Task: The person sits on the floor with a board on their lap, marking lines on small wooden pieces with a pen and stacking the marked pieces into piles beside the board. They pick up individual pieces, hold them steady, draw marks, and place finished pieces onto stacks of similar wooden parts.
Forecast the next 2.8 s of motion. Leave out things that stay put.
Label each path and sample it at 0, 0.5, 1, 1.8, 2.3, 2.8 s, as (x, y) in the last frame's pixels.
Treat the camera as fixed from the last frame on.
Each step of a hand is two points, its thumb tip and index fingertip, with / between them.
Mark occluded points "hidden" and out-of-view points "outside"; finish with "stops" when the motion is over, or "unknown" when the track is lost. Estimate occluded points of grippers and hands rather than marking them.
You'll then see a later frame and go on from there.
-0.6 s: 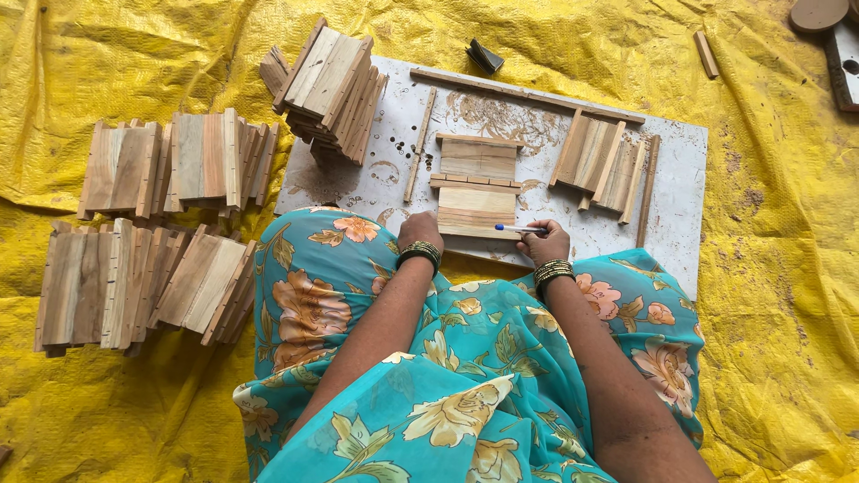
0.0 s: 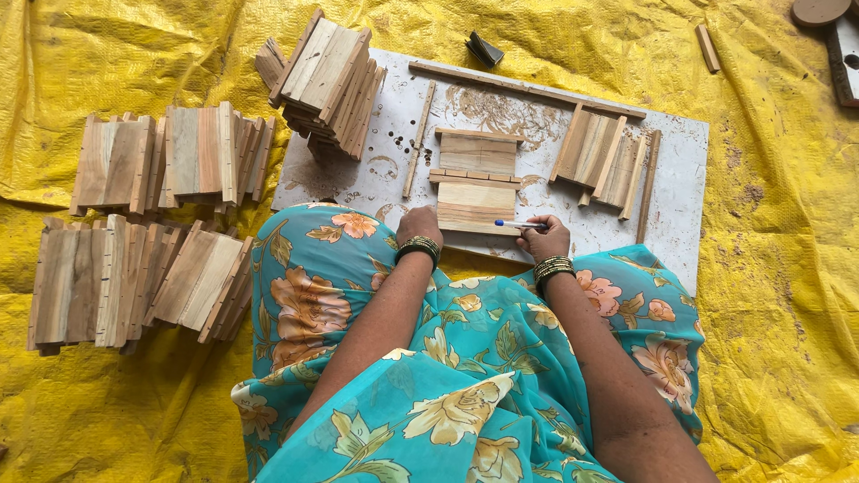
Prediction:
left hand: (427, 221)/(431, 219) (427, 218)/(432, 218) (427, 221)/(431, 219) (434, 236)/(431, 186) (440, 249)/(442, 166) (439, 247)/(446, 168)
right hand: (519, 222)/(526, 215) (521, 224)/(525, 216) (519, 222)/(524, 216) (528, 210)/(535, 207) (505, 239)/(527, 168) (505, 252)/(517, 199)

